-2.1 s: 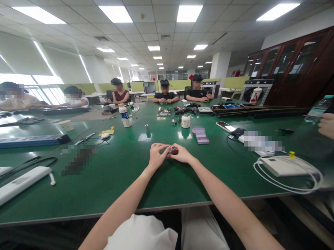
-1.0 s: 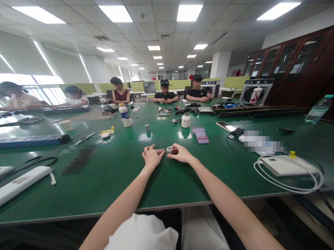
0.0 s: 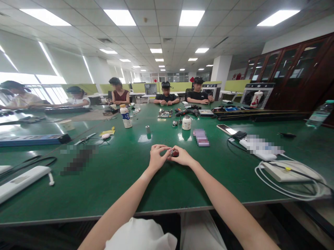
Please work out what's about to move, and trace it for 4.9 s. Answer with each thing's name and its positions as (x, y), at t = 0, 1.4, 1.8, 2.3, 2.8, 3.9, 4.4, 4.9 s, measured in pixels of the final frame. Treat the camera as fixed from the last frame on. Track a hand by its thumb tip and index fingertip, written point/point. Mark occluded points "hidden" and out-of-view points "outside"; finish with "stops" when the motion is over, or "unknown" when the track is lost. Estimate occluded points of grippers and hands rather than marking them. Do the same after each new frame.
left hand: (169, 151)/(170, 150) (167, 155)/(169, 153) (166, 149)/(168, 148) (170, 149)/(172, 147) (170, 151)/(173, 146) (163, 147)/(164, 144) (165, 151)/(165, 149) (171, 150)/(171, 146)

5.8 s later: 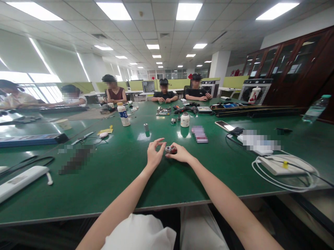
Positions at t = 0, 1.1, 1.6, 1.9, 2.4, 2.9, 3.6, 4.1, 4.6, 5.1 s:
left hand: (165, 144)/(165, 139) (167, 146)/(167, 141) (167, 146)/(167, 142) (167, 147)/(166, 140) (163, 148)/(162, 144) (164, 145)/(163, 141) (169, 147)/(168, 142) (167, 146)/(166, 141) (161, 150)/(161, 147) (168, 147)/(168, 141)

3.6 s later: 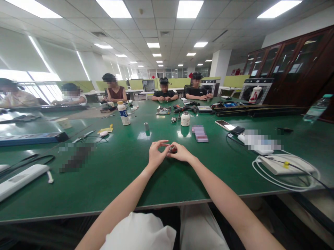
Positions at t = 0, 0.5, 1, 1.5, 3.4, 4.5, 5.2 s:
left hand: (169, 146)/(168, 141) (167, 144)/(166, 140) (162, 149)/(162, 146) (169, 146)/(169, 140) (168, 147)/(170, 144) (167, 144)/(167, 144) (169, 147)/(170, 146)
right hand: (166, 157)/(170, 150) (166, 157)/(170, 150) (166, 157)/(170, 150) (166, 157)/(170, 150) (181, 126)/(179, 125) (166, 155)/(169, 150) (167, 155)/(170, 150)

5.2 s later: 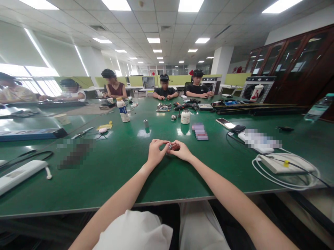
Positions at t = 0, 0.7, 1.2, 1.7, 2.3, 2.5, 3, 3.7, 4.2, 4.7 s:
left hand: (169, 144)/(170, 143) (169, 145)/(169, 143) (162, 148)/(162, 147) (167, 142)/(168, 141) (168, 144)/(170, 143) (168, 144)/(170, 144) (168, 143)/(169, 143) (169, 145)/(169, 144) (163, 142)/(164, 141) (164, 145)/(164, 144)

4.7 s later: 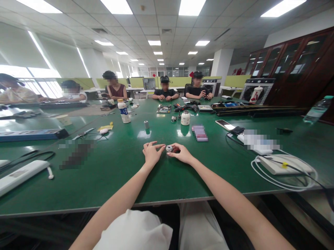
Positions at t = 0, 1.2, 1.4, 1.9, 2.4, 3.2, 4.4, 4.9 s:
left hand: (164, 146)/(164, 145) (168, 146)/(170, 145) (166, 144)/(168, 145) (168, 144)/(169, 144) (164, 149)/(163, 148) (170, 147)/(171, 145) (163, 145)/(163, 147) (161, 145)/(165, 148)

